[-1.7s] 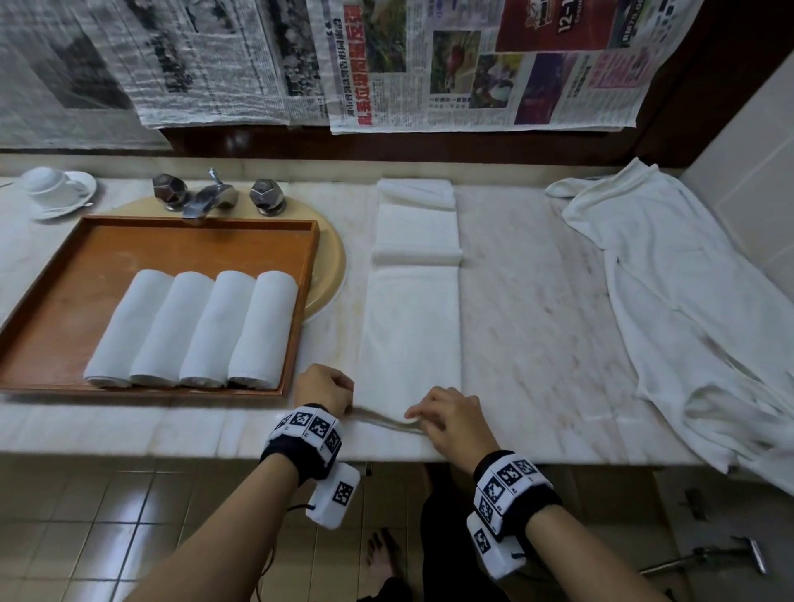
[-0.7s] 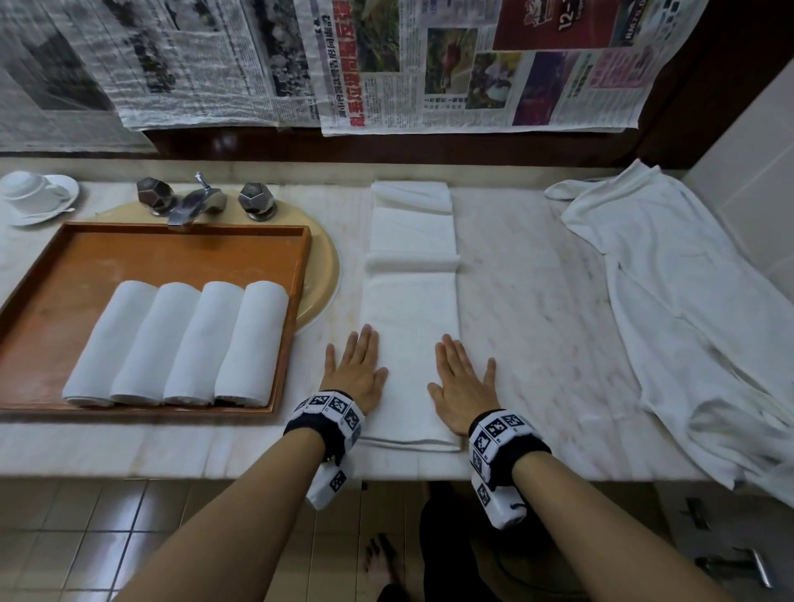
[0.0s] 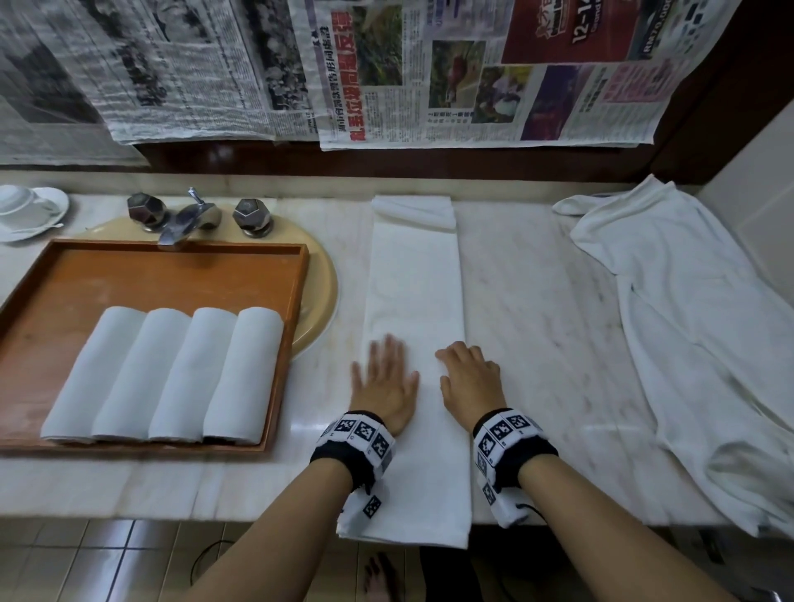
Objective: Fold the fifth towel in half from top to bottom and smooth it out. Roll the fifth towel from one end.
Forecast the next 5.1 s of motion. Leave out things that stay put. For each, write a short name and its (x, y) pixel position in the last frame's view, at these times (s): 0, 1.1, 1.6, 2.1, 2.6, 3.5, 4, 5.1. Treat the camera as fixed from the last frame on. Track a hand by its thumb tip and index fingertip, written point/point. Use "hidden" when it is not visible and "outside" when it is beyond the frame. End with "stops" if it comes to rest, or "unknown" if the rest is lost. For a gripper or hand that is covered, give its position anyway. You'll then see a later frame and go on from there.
white towel (fifth): (414, 354) (415, 333) (414, 336) (413, 342) stops
left hand: (406, 370)/(385, 342) (402, 289)/(385, 264) (382, 355)/(367, 325) (388, 430)/(390, 390) (380, 438)/(385, 408) (363, 473)/(365, 463) (362, 453)/(365, 449) (370, 456)/(371, 447)
right hand: (444, 372)/(438, 348) (437, 318)/(441, 278) (450, 364)/(472, 333) (421, 443)/(436, 397) (440, 436)/(440, 396) (463, 473)/(456, 468) (465, 458)/(463, 459) (465, 457)/(459, 454)

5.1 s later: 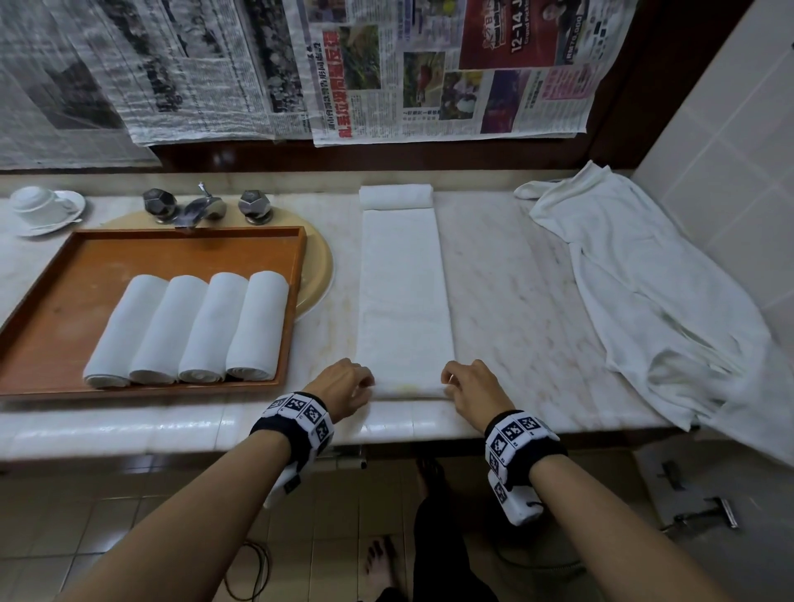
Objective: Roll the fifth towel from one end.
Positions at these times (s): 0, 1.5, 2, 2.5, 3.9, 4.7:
left hand: (369, 388)/(369, 384) (375, 379)/(371, 373) (375, 395)/(381, 390) (380, 381)/(387, 373) (396, 384)/(395, 384) (395, 388)/(404, 382)
right hand: (449, 386)/(444, 384) (446, 379)/(441, 379) (427, 405)/(426, 395) (441, 382)/(425, 373) (438, 383)/(418, 374) (430, 397)/(417, 368)

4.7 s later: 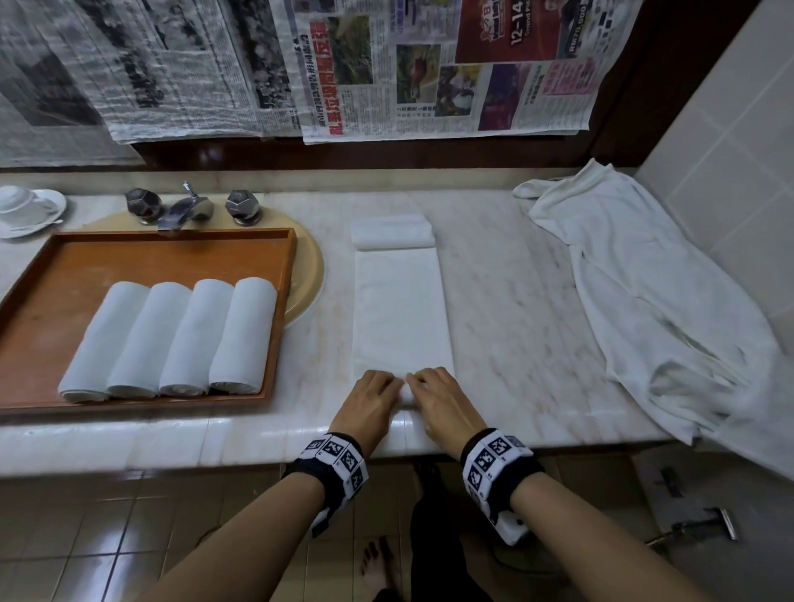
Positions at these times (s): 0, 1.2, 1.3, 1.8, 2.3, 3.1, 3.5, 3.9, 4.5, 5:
white towel (fifth): (399, 317) (399, 321) (399, 321) (399, 316) (399, 320) (400, 327) (401, 325) (400, 327) (398, 332) (396, 340)
left hand: (387, 401)/(397, 394) (382, 406)/(400, 386) (382, 400)/(399, 386) (384, 393)/(402, 380) (382, 401)/(402, 370) (383, 399)/(398, 383) (385, 382)/(400, 363) (397, 365)/(405, 352) (392, 360)/(402, 347) (387, 387)/(397, 358)
right hand: (424, 409)/(410, 379) (430, 397)/(410, 380) (431, 403)/(412, 380) (421, 392)/(413, 366) (428, 381)/(409, 369) (414, 388)/(409, 364) (426, 380)/(410, 363) (434, 385)/(417, 364) (425, 391)/(413, 356) (424, 335)/(421, 324)

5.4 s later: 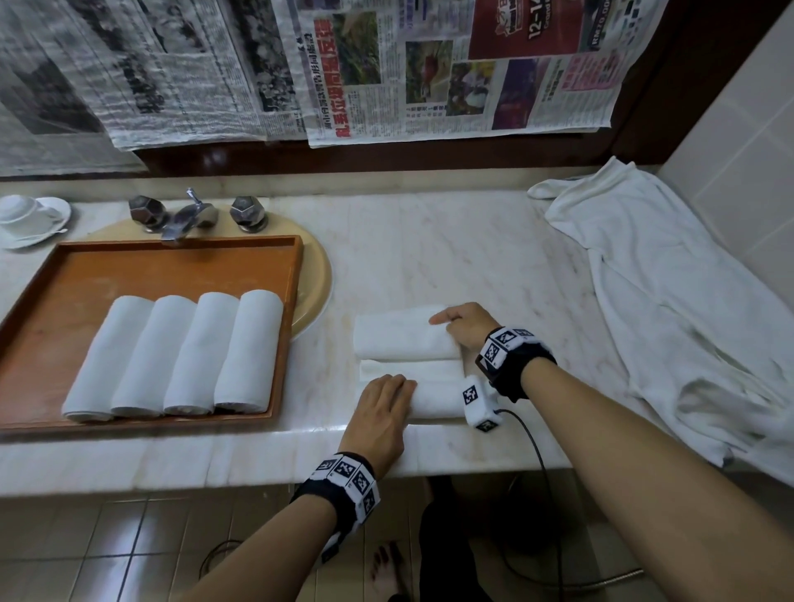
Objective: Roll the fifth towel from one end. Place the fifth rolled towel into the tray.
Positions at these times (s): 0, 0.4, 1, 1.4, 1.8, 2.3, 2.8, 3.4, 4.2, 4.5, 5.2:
white towel (fifth): (407, 365) (413, 337) (412, 341) (409, 351) (410, 348) (413, 351) (412, 362) (413, 357) (410, 342) (406, 350) (57, 293)
left hand: (398, 409)/(408, 385) (399, 391)/(410, 379) (397, 405)/(410, 379) (398, 415)/(411, 382) (399, 385)/(411, 365) (402, 378)/(413, 366) (399, 432)/(401, 381) (402, 389)/(403, 360) (414, 368)/(396, 320) (409, 372)/(394, 337) (89, 307)/(71, 302)
right hand: (455, 324)/(433, 315) (424, 385)/(422, 370) (433, 405)/(428, 378) (429, 389)/(420, 369) (438, 386)/(424, 374) (433, 415)/(428, 373) (424, 377)/(417, 365) (434, 407)/(424, 357) (416, 369)/(419, 323) (405, 376)/(416, 337) (220, 332)/(265, 294)

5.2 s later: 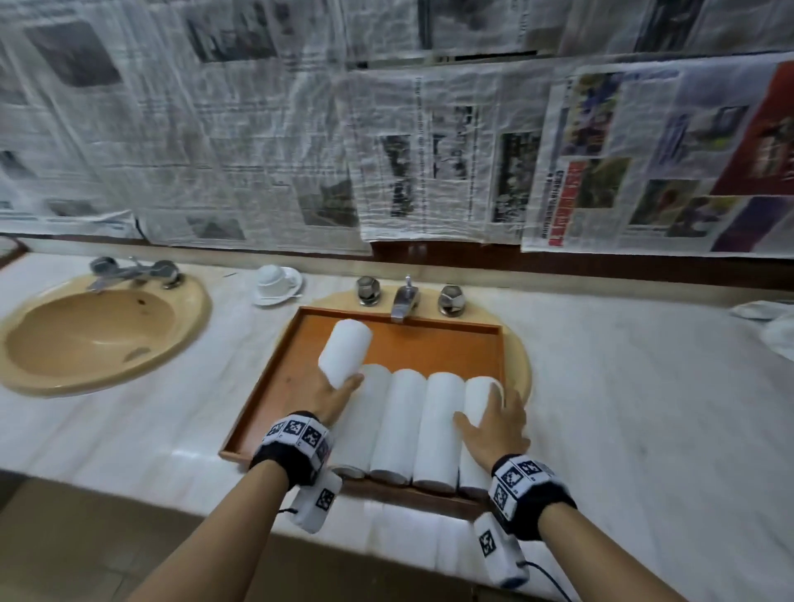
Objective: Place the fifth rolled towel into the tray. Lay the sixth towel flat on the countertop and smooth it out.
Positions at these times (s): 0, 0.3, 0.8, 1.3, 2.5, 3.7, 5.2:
white towel (fifth): (341, 357) (314, 410) (317, 410) (323, 412) hidden hidden hidden
left hand: (369, 374)/(341, 365) (345, 405)/(311, 412) (341, 403)/(312, 415) (337, 397)/(308, 403) outside outside unknown
right hand: (458, 413)/(494, 383) (462, 426)/(503, 397) (462, 423)/(503, 396) (469, 412)/(499, 397) outside outside unknown

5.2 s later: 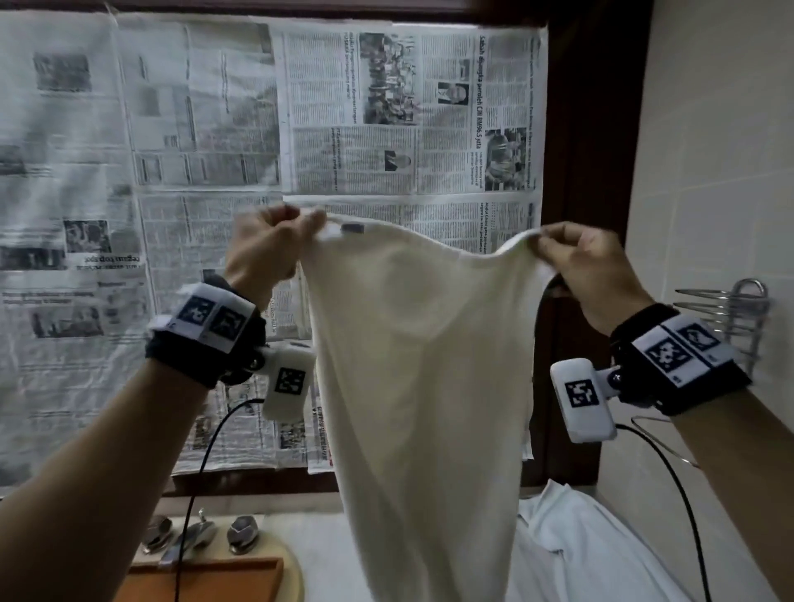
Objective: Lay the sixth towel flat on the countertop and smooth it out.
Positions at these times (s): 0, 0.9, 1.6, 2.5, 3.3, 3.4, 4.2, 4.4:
white towel (sixth): (428, 397) outside outside outside outside outside outside outside
left hand: (320, 205)/(315, 224) (347, 441)/(348, 450) outside outside outside outside outside outside
right hand: (535, 235)/(529, 238) (494, 457)/(492, 454) outside outside outside outside outside outside

